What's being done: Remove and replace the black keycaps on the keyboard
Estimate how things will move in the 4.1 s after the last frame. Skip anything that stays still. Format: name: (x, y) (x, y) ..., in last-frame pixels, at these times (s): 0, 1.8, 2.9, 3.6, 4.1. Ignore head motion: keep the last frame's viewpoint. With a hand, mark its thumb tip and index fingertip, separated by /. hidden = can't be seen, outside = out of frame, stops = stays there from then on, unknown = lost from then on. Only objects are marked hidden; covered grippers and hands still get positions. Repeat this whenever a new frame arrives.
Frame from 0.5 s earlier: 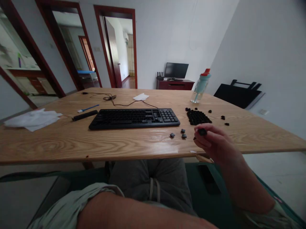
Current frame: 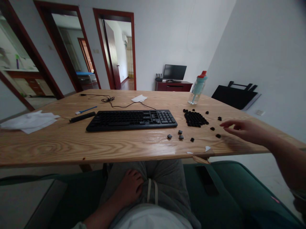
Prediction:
black keycap: (219, 118) hidden (217, 117) (181, 145) (181, 145)
black keycap: hidden hidden (212, 115) (177, 143) (177, 143)

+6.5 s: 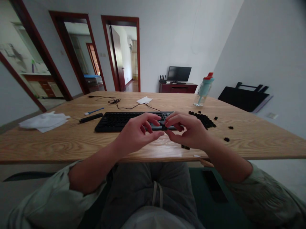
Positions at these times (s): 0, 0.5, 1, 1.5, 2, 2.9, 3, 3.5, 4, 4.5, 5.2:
black keycap: (164, 127) (166, 108) (157, 121) (155, 123) (155, 122) (161, 123) (161, 123) (161, 123) (161, 124) (160, 124) hidden
left hand: (163, 134)/(160, 121) (165, 112)/(167, 109) (155, 123)/(158, 122) (155, 124)/(154, 124) (154, 123)/(155, 123) (162, 125)/(161, 124) (163, 125)/(162, 125) (160, 124)/(161, 124) (160, 125)/(162, 126) (159, 127)/(160, 126) (159, 124)/(162, 120)
right hand: (167, 133)/(166, 130) (166, 115)/(168, 112) (168, 116)/(167, 115) (169, 118)/(166, 117) (169, 118)/(167, 117) (169, 118)/(168, 118) (169, 118)/(168, 118) (169, 117)/(168, 118) (169, 118)/(168, 118) (170, 118)/(168, 119) (173, 116)/(170, 117)

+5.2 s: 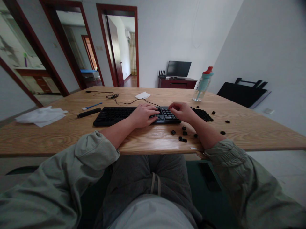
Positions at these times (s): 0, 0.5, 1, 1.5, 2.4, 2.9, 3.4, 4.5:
black keycap: (213, 113) (213, 113) (213, 113) (182, 99) (162, 112) (156, 118) (156, 118) (155, 121)
left hand: (157, 119)/(160, 115) (158, 125)/(161, 120) (157, 122)/(160, 118) (159, 110)/(159, 105) (164, 115)/(161, 115) (154, 120)/(156, 119) (154, 120)/(156, 120) (154, 122)/(156, 122)
right hand: (171, 111)/(168, 111) (173, 108)/(171, 108) (214, 110)/(215, 111) (183, 104)/(183, 97) (162, 115)/(163, 112) (170, 110)/(169, 107) (170, 112)/(169, 110) (170, 112)/(169, 113)

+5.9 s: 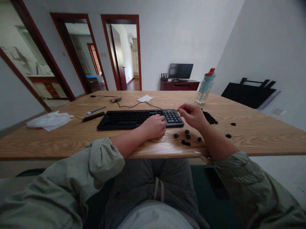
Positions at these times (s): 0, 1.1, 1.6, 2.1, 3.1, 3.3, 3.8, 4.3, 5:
glossy black keycap: (176, 135) (176, 135) (176, 135) (176, 135) (176, 135) (176, 136) (166, 114) (163, 116) (164, 116)
left hand: (166, 127)/(163, 126) (134, 192)/(137, 177) (132, 191)/(130, 174) stops
right hand: (178, 110)/(178, 113) (171, 196)/(173, 175) (158, 187)/(154, 181) (169, 204)/(159, 198) (181, 175)/(177, 171) (178, 137)/(179, 135) (168, 115)/(167, 116) (162, 116)/(163, 117) (162, 119)/(168, 116)

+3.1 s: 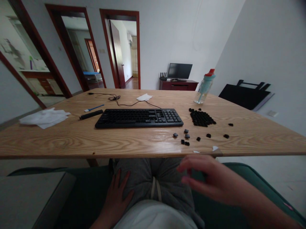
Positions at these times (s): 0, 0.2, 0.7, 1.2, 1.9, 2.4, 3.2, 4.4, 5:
glossy black keycap: (175, 135) (175, 135) (166, 113) (162, 115) (164, 116) (163, 117) hidden hidden hidden
glossy black keycap: (186, 131) (186, 131) (186, 131) (186, 131) (186, 131) (186, 131) (185, 130) (161, 111) (157, 111)
right hand: (180, 174)/(176, 170) (177, 136)/(178, 134) (167, 115)/(166, 115) (161, 115)/(162, 116) (161, 118)/(167, 115) (162, 117)/(170, 114) (186, 131)/(185, 131) (160, 111)/(160, 110) (158, 112)/(158, 112)

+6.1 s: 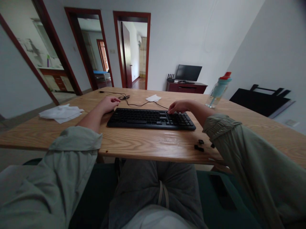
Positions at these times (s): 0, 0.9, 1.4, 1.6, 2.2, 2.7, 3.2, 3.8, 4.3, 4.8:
glossy black keycap: (201, 142) (201, 142) (201, 142) (201, 142) (201, 142) (201, 142) (197, 133) (173, 114) stops
left hand: (120, 104)/(121, 103) (121, 104)/(122, 103) (121, 104)/(122, 103) (121, 102)/(122, 102) (122, 103)/(123, 103) (112, 104)/(114, 103) (117, 105)/(118, 103) (128, 101)/(130, 100) (135, 103)/(137, 102) (133, 102)/(134, 102)
right hand: (169, 114)/(170, 115) (167, 117)/(176, 115) (168, 114)/(167, 113) (168, 115)/(170, 113) (171, 112)/(175, 110) (213, 146)/(209, 144) (198, 136)/(197, 135) (174, 114)/(171, 116) stops

